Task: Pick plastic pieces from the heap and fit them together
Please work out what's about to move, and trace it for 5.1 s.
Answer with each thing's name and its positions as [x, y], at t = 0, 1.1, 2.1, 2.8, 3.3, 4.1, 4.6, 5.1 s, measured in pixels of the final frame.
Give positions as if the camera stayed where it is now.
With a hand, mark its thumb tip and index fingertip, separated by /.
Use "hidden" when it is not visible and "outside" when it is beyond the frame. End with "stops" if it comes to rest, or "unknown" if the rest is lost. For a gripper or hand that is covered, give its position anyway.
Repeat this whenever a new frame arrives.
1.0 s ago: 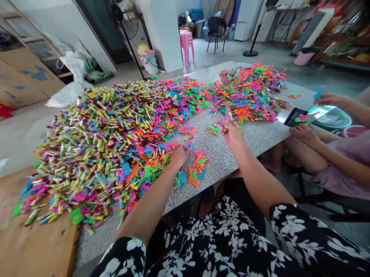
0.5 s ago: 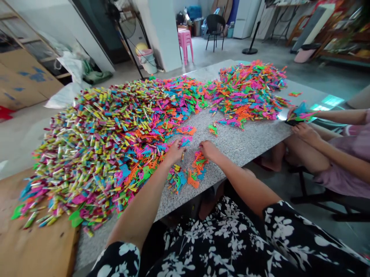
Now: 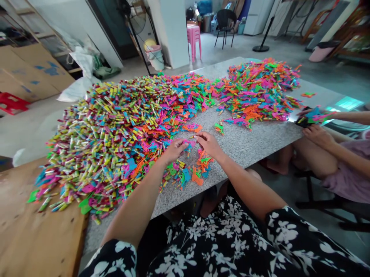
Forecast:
pink and blue plastic toy piece: [189, 143] [218, 110] hidden hidden hidden hidden hidden hidden
orange plastic toy piece: hidden [180, 143] [182, 136] [183, 136] [184, 136] [192, 141] [237, 122] [237, 122]
small yellow tube: hidden [188, 153] [188, 141] [191, 140] [193, 140] [200, 143] hidden hidden
orange plastic toy piece: hidden hidden hidden hidden hidden hidden [188, 135] [177, 136]
left hand: [190, 144]/[189, 146] [179, 146]/[179, 143] [183, 143]/[178, 145] [183, 142]/[174, 146] [184, 142]/[175, 146] [192, 147]/[188, 152] [191, 141]/[190, 137] [177, 132]/[175, 137]
right hand: [194, 138]/[193, 139] [212, 126]/[210, 128] [189, 141]/[190, 141] [192, 141]/[192, 140] [194, 141]/[194, 139] [203, 142]/[203, 140] [198, 139]/[196, 136] [191, 139]/[193, 140]

